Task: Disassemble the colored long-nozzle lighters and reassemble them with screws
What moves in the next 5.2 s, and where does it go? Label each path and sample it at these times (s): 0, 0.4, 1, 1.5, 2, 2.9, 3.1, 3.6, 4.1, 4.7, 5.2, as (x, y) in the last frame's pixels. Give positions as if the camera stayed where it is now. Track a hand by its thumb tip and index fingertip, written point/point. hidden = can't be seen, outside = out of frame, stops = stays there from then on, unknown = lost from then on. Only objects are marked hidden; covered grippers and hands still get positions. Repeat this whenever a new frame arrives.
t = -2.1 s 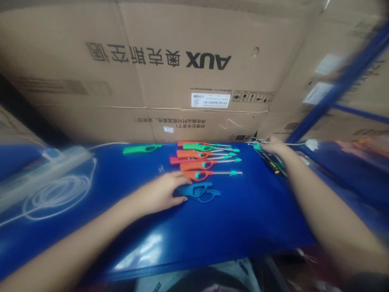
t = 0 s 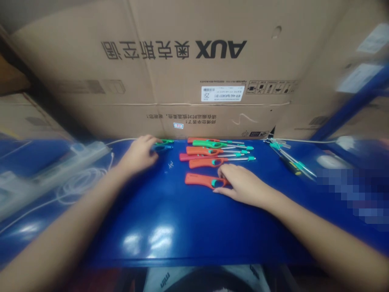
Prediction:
orange lighter: (205, 181) (206, 180) (201, 190) (201, 188) (201, 189) (206, 189) (208, 189) (214, 194) (211, 191) (204, 176) (204, 185)
left hand: (156, 155)/(162, 145) (182, 175)/(181, 152) (188, 168)/(184, 149) (178, 147)/(180, 146) (165, 141)/(177, 145) (207, 193)/(211, 186) (208, 194)/(213, 186) (211, 199)/(216, 188) (213, 197)/(216, 188) (205, 178)/(207, 172) (199, 190)/(204, 183)
right hand: (216, 192)/(222, 182) (217, 192)/(223, 184) (214, 196)/(215, 186) (213, 196)/(216, 185) (211, 200)/(213, 187) (215, 197)/(217, 184) (217, 198)/(219, 185) (220, 203)/(226, 192) (218, 202)/(225, 189) (219, 177)/(222, 180) (222, 181)/(224, 189)

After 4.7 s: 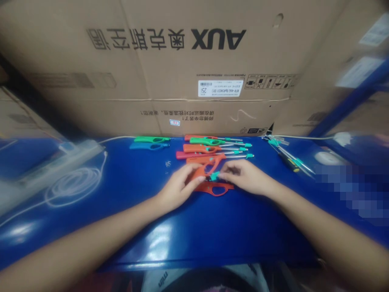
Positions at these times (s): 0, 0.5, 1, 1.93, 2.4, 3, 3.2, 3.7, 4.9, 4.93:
orange lighter: (202, 175) (202, 184) (189, 170) (197, 165) (210, 186) (207, 189) (205, 188) (205, 186) (203, 190) (202, 191)
lighter mechanism with metal nozzle: (219, 174) (221, 182) (227, 164) (238, 152) (281, 138) hidden hidden hidden hidden hidden
left hand: (203, 177)/(205, 170) (197, 190)/(202, 182) (185, 171)/(185, 172) (205, 174)/(205, 168) (204, 190)/(210, 180) (197, 196)/(204, 180) (192, 194)/(200, 186) (193, 192)/(199, 183) (190, 196)/(197, 188) (189, 197)/(195, 190)
right hand: (217, 176)/(220, 179) (220, 180)/(222, 188) (227, 161)/(233, 169) (237, 154)/(236, 158) (282, 140)/(280, 142) (259, 141)/(256, 142) (227, 179)/(224, 174) (224, 194)/(225, 187) stops

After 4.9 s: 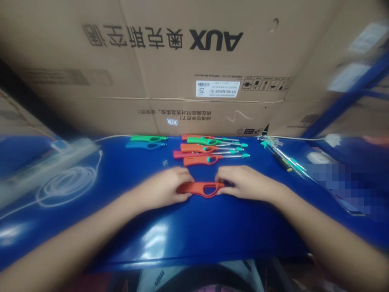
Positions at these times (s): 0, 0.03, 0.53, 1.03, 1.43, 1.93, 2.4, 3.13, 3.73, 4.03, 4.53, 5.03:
orange lighter: (199, 189) (199, 190) (138, 192) (143, 149) stops
orange lighter: (201, 161) (201, 161) (199, 161) (204, 172) (205, 185) (206, 188) stops
left hand: (187, 195)/(193, 187) (186, 196)/(192, 189) (112, 203)/(122, 199) (134, 154)/(139, 148) (141, 151)/(145, 144) (198, 196)/(203, 188) (198, 196)/(202, 186) (199, 198)/(202, 185) (204, 199)/(209, 189) (200, 196)/(202, 187) (198, 195)/(198, 193) (205, 199)/(207, 188)
right hand: (219, 192)/(219, 186) (218, 192)/(220, 187) (214, 178)/(210, 163) (219, 177)/(220, 176) (215, 197)/(216, 182) (212, 198)/(213, 185) (213, 196)/(215, 185) (213, 196)/(216, 190) (213, 198)/(215, 192) (212, 197)/(212, 190) stops

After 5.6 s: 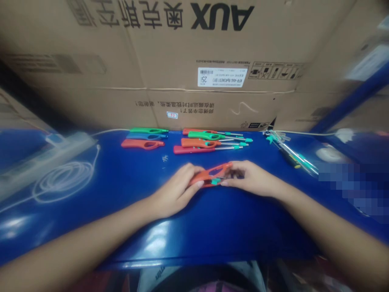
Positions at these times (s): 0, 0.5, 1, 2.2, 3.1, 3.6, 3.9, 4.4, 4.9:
orange lighter: (207, 175) (199, 161) (195, 181) (189, 172) (192, 170) (195, 183) (196, 185) (189, 190) (188, 194)
lighter mechanism with metal nozzle: (226, 177) (222, 179) (219, 181) (234, 162) (223, 188) (219, 193) (219, 195) (274, 131) (284, 132)
clear lighter fuel tank: hidden (203, 188) (204, 185) (194, 173) (202, 179) (208, 189) (210, 191) (198, 190) (195, 194)
left hand: (202, 183)/(207, 175) (194, 172)/(200, 168) (202, 189)/(197, 184) (194, 176)/(186, 178) (207, 187)/(207, 181) (200, 193)/(200, 185) (197, 195)/(202, 186) (183, 197)/(188, 190) (182, 200)/(190, 194)
right hand: (220, 184)/(219, 179) (222, 179)/(224, 183) (220, 182)/(221, 186) (228, 161)/(236, 168) (212, 193)/(211, 188) (217, 196)/(218, 192) (216, 197)/(219, 192) (272, 136)/(275, 138) (281, 135)/(283, 131)

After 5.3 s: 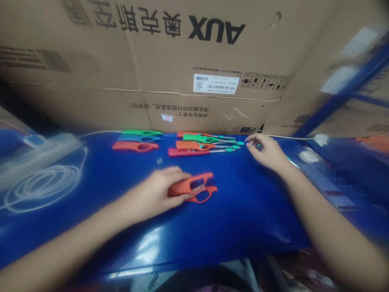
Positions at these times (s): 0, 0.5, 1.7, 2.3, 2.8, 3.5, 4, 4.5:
orange lighter: (187, 187) (188, 186) (193, 185) (192, 198) (192, 194) (196, 186) stops
clear lighter fuel tank: (196, 191) (193, 193) (204, 181) hidden hidden hidden hidden hidden
left hand: (189, 195)/(194, 183) (194, 186)/(199, 177) (197, 208)/(199, 185) (189, 210)/(195, 195) (188, 201)/(197, 190) (191, 192)/(194, 180) (187, 196)/(189, 186) (184, 195)/(186, 186)
right hand: (248, 145)/(246, 142) (207, 189)/(203, 179) (212, 181)/(212, 180) (274, 145)/(280, 145) (211, 195)/(207, 190) (216, 185)/(210, 183) (215, 184)/(218, 182) (214, 185)/(216, 181)

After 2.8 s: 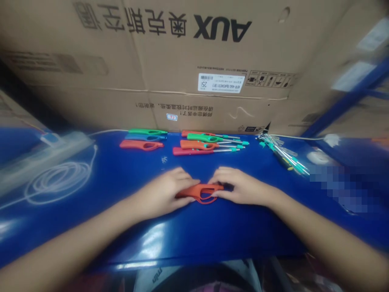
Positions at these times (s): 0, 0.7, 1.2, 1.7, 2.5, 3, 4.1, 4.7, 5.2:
orange lighter: (196, 192) (199, 184) (197, 185) (196, 185) (195, 181) (195, 183) (140, 172) (136, 153) (131, 153)
red long-nozzle lighter: (192, 151) (192, 151) (192, 151) (192, 151) (192, 151) (192, 151) (192, 151) (201, 169) (199, 184)
left hand: (191, 199)/(201, 188) (194, 191)/(198, 179) (190, 194)/(192, 184) (187, 194)/(189, 185) (187, 189)/(189, 182) (186, 191)/(189, 182) (120, 175)/(129, 172) (125, 156)/(127, 149) (191, 188)/(195, 178)
right hand: (214, 194)/(210, 189) (219, 184)/(214, 182) (218, 184)/(221, 182) (218, 184)/(220, 180) (217, 179)/(216, 177) (218, 179)/(219, 179) (213, 170)/(211, 153) (229, 176)/(230, 177) (219, 185)/(216, 184)

